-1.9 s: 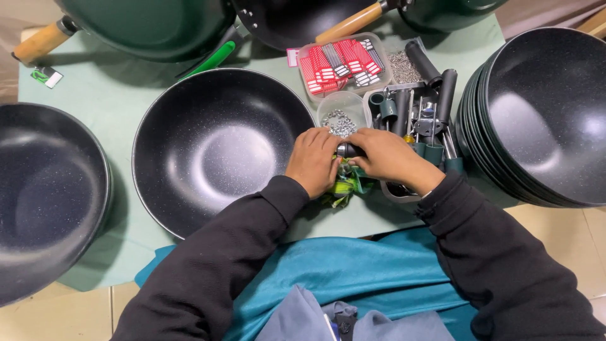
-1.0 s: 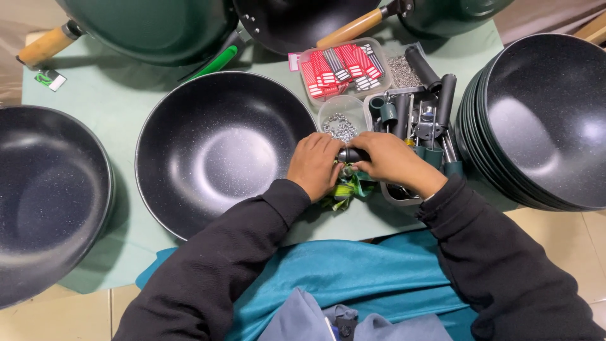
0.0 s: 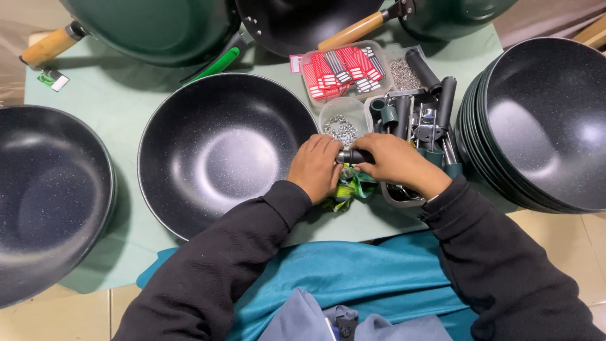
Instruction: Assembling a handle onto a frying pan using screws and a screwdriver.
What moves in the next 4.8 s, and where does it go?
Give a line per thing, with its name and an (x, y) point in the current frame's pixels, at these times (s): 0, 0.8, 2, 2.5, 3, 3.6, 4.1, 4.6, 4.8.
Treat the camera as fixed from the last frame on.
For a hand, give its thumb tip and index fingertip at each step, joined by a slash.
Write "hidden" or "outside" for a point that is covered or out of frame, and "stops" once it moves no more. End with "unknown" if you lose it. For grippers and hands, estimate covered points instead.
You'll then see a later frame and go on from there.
black speckled frying pan: (230, 159) (227, 156) (221, 150) (223, 152) (225, 154) stops
black tubular handle grip: (361, 156) (357, 157) (355, 151) (354, 153) (352, 155) (351, 154) (349, 149) (350, 146) (357, 145)
right hand: (358, 168)/(356, 150) (357, 169)/(353, 151) (352, 165)/(351, 146) (351, 165)/(349, 145) (352, 166)/(350, 146) (351, 166)/(350, 146) (351, 159)/(351, 144) (348, 156)/(351, 139) (355, 148)/(361, 134)

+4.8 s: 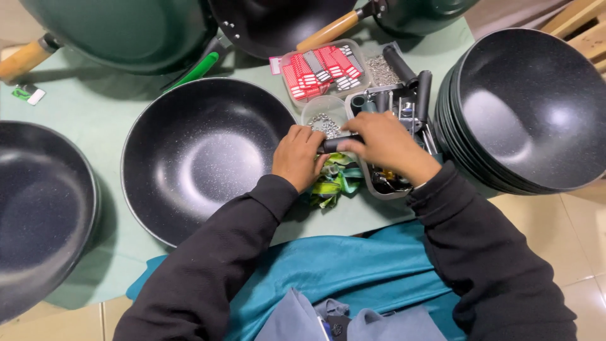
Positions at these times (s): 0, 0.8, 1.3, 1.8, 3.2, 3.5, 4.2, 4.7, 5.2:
black speckled frying pan: (210, 164) (209, 161) (197, 162) (197, 162) (194, 166) (197, 171) stops
black tubular handle grip: (342, 144) (358, 133) (346, 125) (343, 127) (335, 130) (343, 132) stops
dark green handle end cap: hidden hidden hidden hidden (375, 125) (363, 122) (309, 136) (276, 138) (268, 143)
long metal eye bolt: (429, 142) hidden hidden hidden (365, 88) (354, 85) (313, 99) (253, 100) (247, 111)
left hand: (325, 156)/(321, 138) (321, 149)/(320, 132) (311, 141)/(309, 126) (311, 141)/(308, 126) (312, 142)/(304, 121) (327, 140)/(320, 118) (313, 151)/(307, 135) (282, 155)/(277, 133) (277, 153)/(264, 128)
right hand: (340, 147)/(345, 132) (412, 131)/(409, 124) (407, 153)/(410, 139) (407, 141)/(408, 125) (370, 106)/(362, 103) (362, 99)/(348, 101) (298, 132)/(296, 117) (279, 150)/(271, 126) (279, 166)/(262, 138)

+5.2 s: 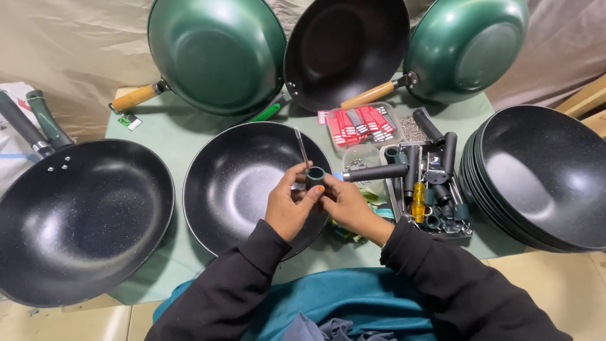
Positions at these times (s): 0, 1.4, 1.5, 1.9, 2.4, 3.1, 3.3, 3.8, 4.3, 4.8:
dark green handle end cap: (315, 177) (288, 168) (300, 177) (304, 180) (280, 189) (257, 181) (259, 185) (256, 182) (253, 178) (249, 174)
long metal eye bolt: (303, 150) (329, 150) (335, 141) (335, 140) (314, 150) (304, 177) (306, 180) (322, 180) (323, 178) (299, 174)
left hand: (320, 187)/(311, 165) (296, 173)/(285, 153) (306, 183)/(301, 166) (313, 187)/(303, 169) (273, 177)/(281, 171) (271, 173)/(268, 169) (274, 178)/(274, 179) (296, 194)/(295, 194) (294, 190)/(293, 191) (268, 162)/(265, 157)
right hand: (319, 199)/(307, 173) (328, 180)/(322, 176) (325, 179)/(318, 173) (323, 179)/(317, 172) (328, 184)/(320, 180) (339, 182)/(330, 178) (340, 182)/(332, 179) (345, 158)/(335, 151) (346, 157)/(338, 152) (335, 189)/(326, 188)

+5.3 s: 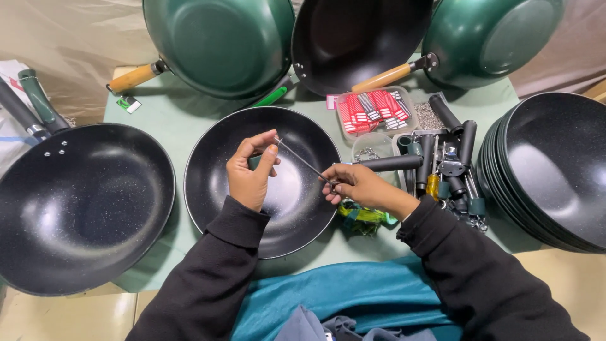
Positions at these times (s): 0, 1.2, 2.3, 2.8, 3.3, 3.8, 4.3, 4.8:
dark green handle end cap: (255, 162) (261, 155) (310, 179) (322, 187) (326, 185) hidden hidden hidden
long metal eye bolt: (306, 163) (301, 164) (291, 168) (295, 173) (297, 172) (385, 168) (463, 164) (444, 169)
left hand: (274, 145)/(273, 133) (249, 147)/(254, 132) (277, 154)/(271, 129) (275, 156)/(266, 126) (282, 160)/(279, 135) (319, 178)/(318, 161) (348, 191)/(342, 163) (347, 193)/(346, 164)
right hand: (336, 186)/(323, 178) (327, 185)/(326, 193) (320, 204)/(322, 190) (317, 203)/(315, 190) (323, 183)/(316, 184) (412, 147)/(401, 145) (506, 175)/(498, 171) (481, 174)/(469, 172)

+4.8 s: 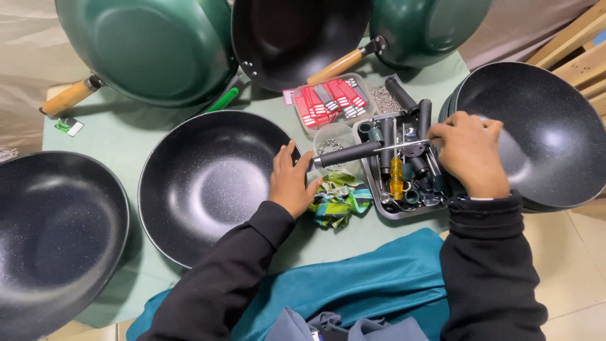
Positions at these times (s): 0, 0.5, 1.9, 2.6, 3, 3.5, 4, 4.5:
right hand: (440, 144)/(429, 144) (445, 141)/(436, 139) (380, 157)/(375, 141) (378, 161)/(374, 134) (377, 156)/(373, 138) (373, 157)/(375, 140) (380, 161)/(383, 140) (379, 159)/(381, 141)

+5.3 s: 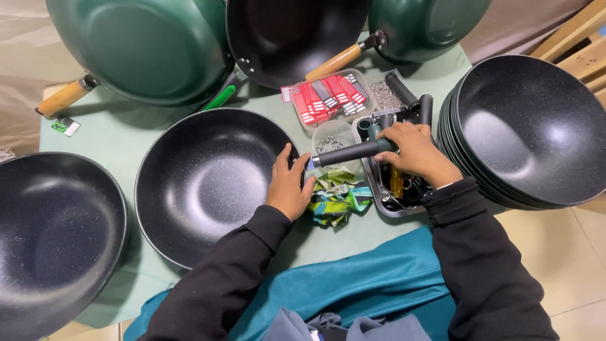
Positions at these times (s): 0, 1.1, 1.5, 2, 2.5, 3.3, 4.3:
right hand: (379, 158)/(381, 139) (377, 159)/(378, 140) (377, 165)/(377, 141) (378, 157)/(377, 139) (378, 156)/(378, 137) (384, 158)/(381, 138) (381, 142)/(378, 140)

